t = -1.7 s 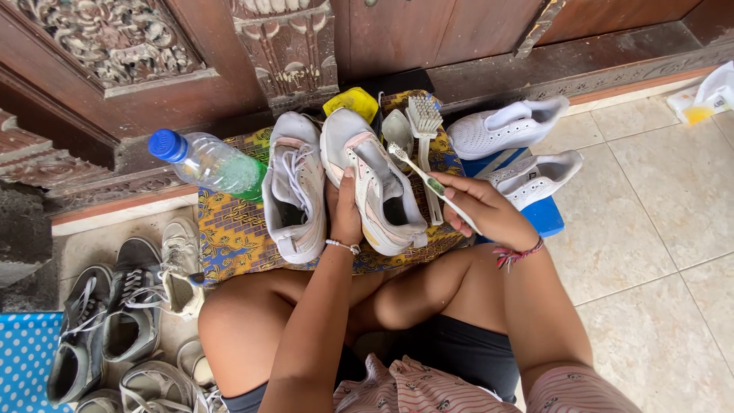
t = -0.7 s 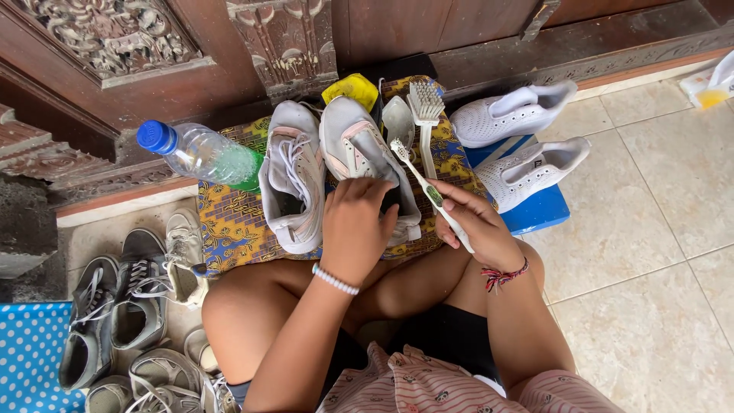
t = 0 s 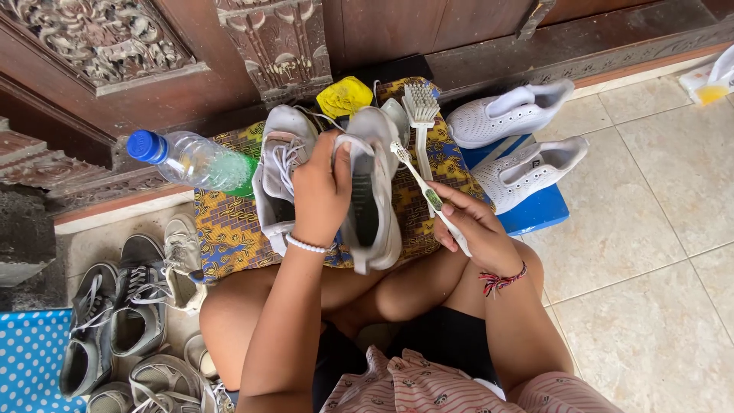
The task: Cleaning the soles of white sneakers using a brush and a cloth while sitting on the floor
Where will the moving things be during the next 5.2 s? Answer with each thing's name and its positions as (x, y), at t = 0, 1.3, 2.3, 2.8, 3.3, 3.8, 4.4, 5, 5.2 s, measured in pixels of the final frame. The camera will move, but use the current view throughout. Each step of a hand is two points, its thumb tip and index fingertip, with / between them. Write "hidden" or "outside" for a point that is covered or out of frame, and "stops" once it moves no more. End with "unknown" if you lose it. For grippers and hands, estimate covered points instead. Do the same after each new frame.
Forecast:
white and green toothbrush: (431, 197) (417, 180) (373, 157) (368, 128) (353, 153) (365, 131) (362, 128) (350, 142) (355, 135)
left hand: (341, 148)/(347, 143) (319, 170)/(356, 149) (354, 140)/(347, 131) (342, 136)/(344, 130) (339, 144)/(338, 133) (333, 138)/(327, 124) stops
right hand: (446, 209)/(429, 181) (431, 193)/(415, 163) (400, 159)/(363, 153) (393, 143)/(363, 126) (378, 156)/(349, 148) (392, 145)/(362, 127) (387, 139)/(362, 129) (374, 164)/(345, 137) (372, 158)/(350, 131)

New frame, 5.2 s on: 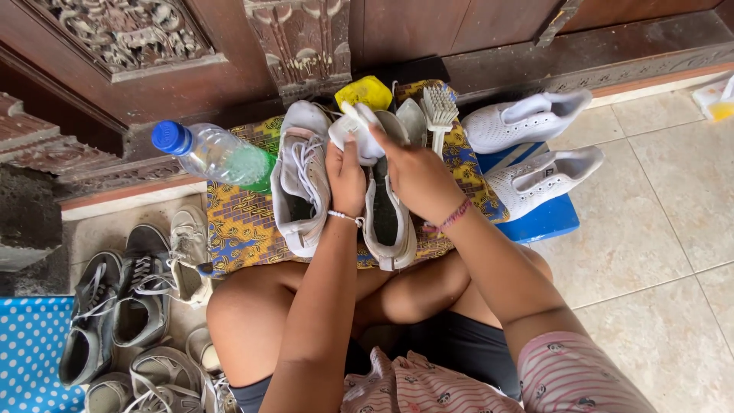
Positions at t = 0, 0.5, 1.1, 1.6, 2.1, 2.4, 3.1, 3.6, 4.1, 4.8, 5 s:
white and green toothbrush: (378, 133) (369, 165) (381, 146) (386, 137) (380, 132) (377, 163) (388, 136) (386, 140) (385, 159) (389, 140) (405, 148)
left hand: (349, 140)/(347, 125) (328, 141)/(343, 131) (334, 134)/(351, 124) (333, 138)/(354, 131) (334, 138)/(359, 143) (333, 135)/(356, 143) (333, 135)/(357, 135) (335, 138)/(358, 141) (335, 137)/(359, 139) (341, 136)/(362, 136) (338, 134)/(361, 131)
right hand: (395, 158)/(373, 129) (399, 179)/(369, 160) (405, 172)/(378, 144) (409, 166)/(389, 135) (399, 160)/(377, 128) (401, 178)/(373, 155) (413, 168)/(387, 135) (406, 163)/(382, 139) (405, 171)/(382, 152) (406, 161)/(386, 143) (427, 159)/(408, 148)

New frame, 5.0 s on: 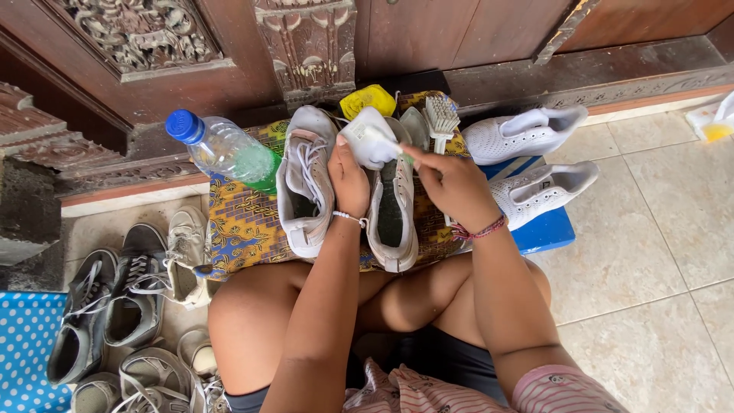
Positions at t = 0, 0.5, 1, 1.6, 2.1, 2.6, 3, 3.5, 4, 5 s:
white and green toothbrush: (406, 154) (390, 146) (404, 157) (387, 169) (393, 173) (390, 156) (378, 143) (383, 156) (381, 137) (377, 149)
left hand: (341, 139)/(364, 137) (341, 140)/(358, 133) (347, 137)/(358, 131) (340, 146)/(356, 139) (340, 139)/(363, 144) (358, 141)/(367, 143) (353, 138)/(362, 134) (354, 138)/(360, 133) (354, 140)/(359, 132) (347, 140)/(363, 146)
right hand: (428, 165)/(409, 154) (410, 160)/(391, 150) (422, 167)/(397, 153) (415, 186)/(390, 164) (420, 184)/(394, 171) (412, 178)/(387, 152) (401, 174)/(378, 141) (404, 180)/(382, 151) (394, 169)/(378, 136) (396, 167)/(372, 144)

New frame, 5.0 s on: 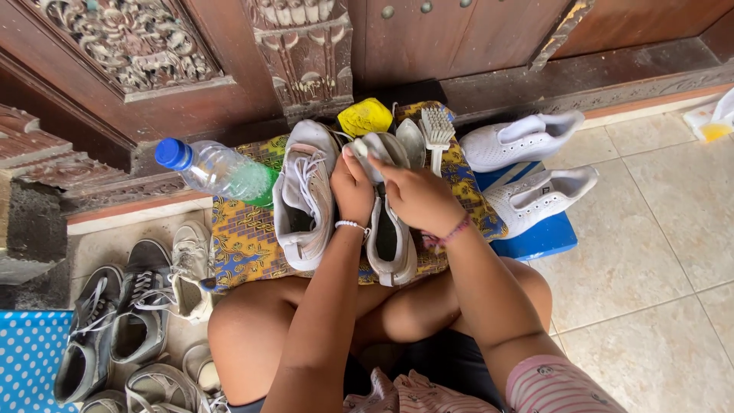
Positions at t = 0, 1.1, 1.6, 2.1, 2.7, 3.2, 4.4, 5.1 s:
white and green toothbrush: (374, 162) (382, 183) (395, 175) (400, 174) (399, 164) (395, 177) (375, 180) (393, 160)
left hand: (345, 152)/(360, 158) (342, 152)/(360, 156) (356, 152)/(359, 157) (354, 151)/(355, 153) (353, 150)/(353, 150) (349, 151)/(359, 156) (340, 152)/(357, 160) (365, 159)/(360, 149)
right hand: (394, 179)/(369, 157) (402, 197)/(380, 183) (412, 192)/(388, 176) (419, 182)/(397, 169) (423, 176)/(401, 161) (414, 190)/(390, 170) (394, 190)/(371, 175) (406, 179)/(388, 155)

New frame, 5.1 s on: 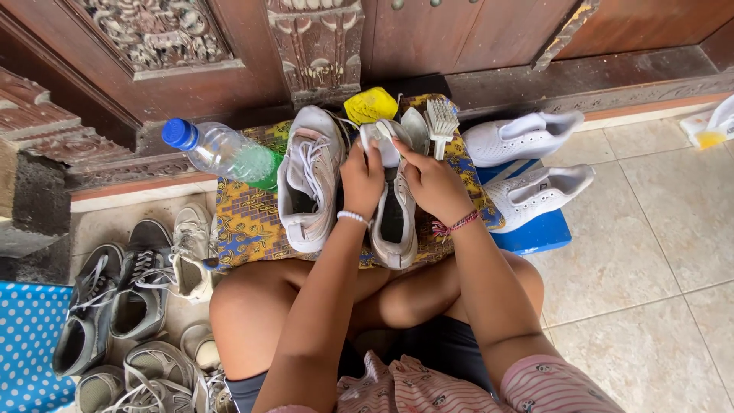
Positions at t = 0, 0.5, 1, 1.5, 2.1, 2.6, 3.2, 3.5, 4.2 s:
white and green toothbrush: (399, 147) (404, 146) (402, 149) (402, 148) (401, 140) (392, 147) (367, 143) (372, 148) (382, 154)
plastic bottle of green liquid with blue cap: (224, 153) (224, 153) (255, 114) (271, 100) (264, 102) stops
left hand: (372, 146)/(366, 136) (245, 200)/(204, 187) (282, 161)/(253, 115) (298, 151)/(271, 108) (240, 154)/(231, 138) (369, 144)/(363, 114) (354, 142)/(348, 120) (358, 142)/(355, 122) (349, 140)/(346, 124)
right hand: (411, 166)/(394, 142) (418, 169)/(401, 143) (416, 170)/(401, 145) (415, 171)/(400, 143) (414, 166)/(396, 139) (406, 171)/(389, 150) (381, 169)/(364, 145) (387, 175)/(372, 150) (397, 173)/(377, 151)

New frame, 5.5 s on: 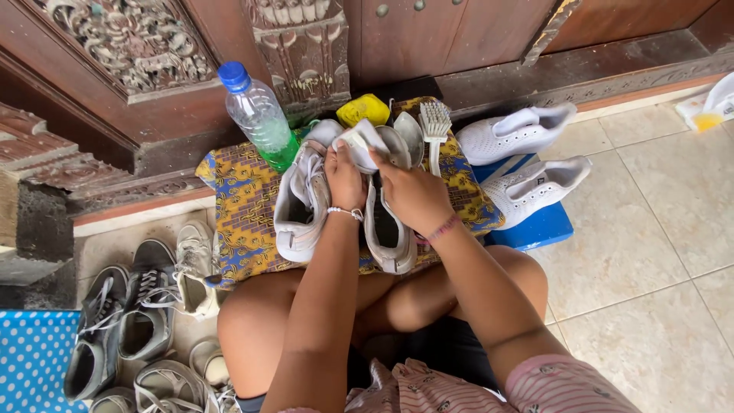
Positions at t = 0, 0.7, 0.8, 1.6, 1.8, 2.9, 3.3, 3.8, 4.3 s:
white and green toothbrush: (375, 156) (396, 162) (393, 153) (374, 140) (378, 175) (396, 118) (403, 103) (392, 153) (420, 118)
left hand: (340, 141)/(350, 136) (354, 140)/(353, 129) (354, 141)/(357, 131) (352, 143)/(355, 130) (336, 134)/(354, 119) (330, 143)/(349, 123) (333, 139)/(355, 125) (330, 147)/(350, 133) (331, 142)/(362, 128)
right hand: (389, 178)/(371, 156) (414, 187)/(393, 160) (408, 179)/(388, 154) (392, 165)/(372, 136) (401, 189)/(376, 172) (391, 104)/(393, 121) (397, 86)/(407, 102) (381, 131)/(393, 145) (420, 102)/(419, 118)

